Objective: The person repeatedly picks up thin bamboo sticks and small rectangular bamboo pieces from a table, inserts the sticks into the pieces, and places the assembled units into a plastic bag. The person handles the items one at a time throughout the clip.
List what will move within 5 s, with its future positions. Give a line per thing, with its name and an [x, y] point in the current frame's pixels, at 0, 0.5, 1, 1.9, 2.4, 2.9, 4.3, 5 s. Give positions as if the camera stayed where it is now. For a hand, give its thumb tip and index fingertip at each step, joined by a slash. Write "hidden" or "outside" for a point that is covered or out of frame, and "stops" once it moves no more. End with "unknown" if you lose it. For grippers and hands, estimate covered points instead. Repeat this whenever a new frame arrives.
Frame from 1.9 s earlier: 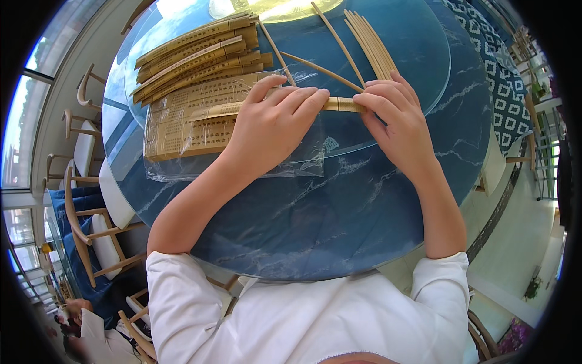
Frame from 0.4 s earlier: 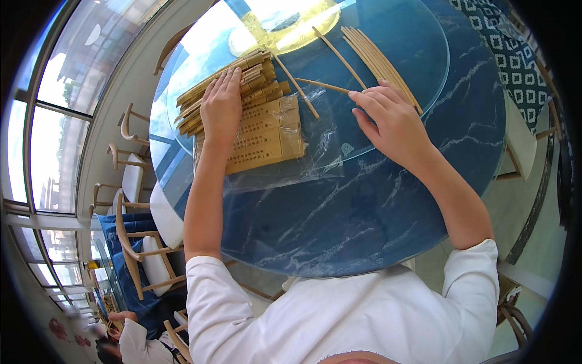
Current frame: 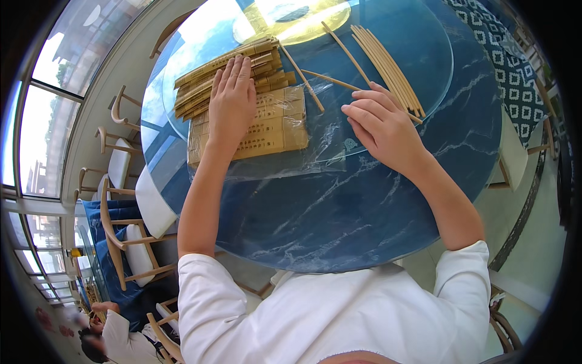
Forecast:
left hand: [252, 79]/[251, 59] [271, 101]/[272, 88] [267, 102]/[268, 88] stops
right hand: [350, 119]/[346, 109] [305, 116]/[307, 103] [303, 111]/[303, 104] [298, 112]/[298, 104] [290, 115]/[298, 106] [284, 114]/[293, 109] [295, 110]/[290, 106] [288, 113]/[289, 111]

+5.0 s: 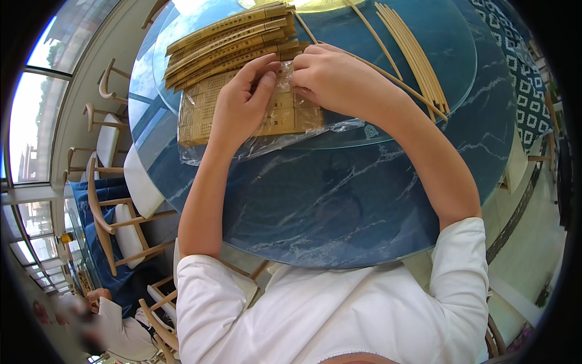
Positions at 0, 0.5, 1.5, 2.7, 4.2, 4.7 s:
printed tan paper sleeve: hidden hidden outside [328, 78] [318, 62] [320, 61]
thin bamboo stick: [391, 76] [391, 76] [391, 76] [388, 65] [446, 64] [450, 61]
left hand: [271, 74]/[274, 57] [275, 76]/[277, 59] [375, 52]/[365, 9] [346, 82]/[346, 67] [336, 62]/[341, 56] [337, 59]/[342, 53]
right hand: [300, 88]/[301, 86] [314, 87]/[309, 85] [478, 7]/outside [422, 84]/[424, 83] [510, 73]/[486, 65] [516, 77]/[492, 64]

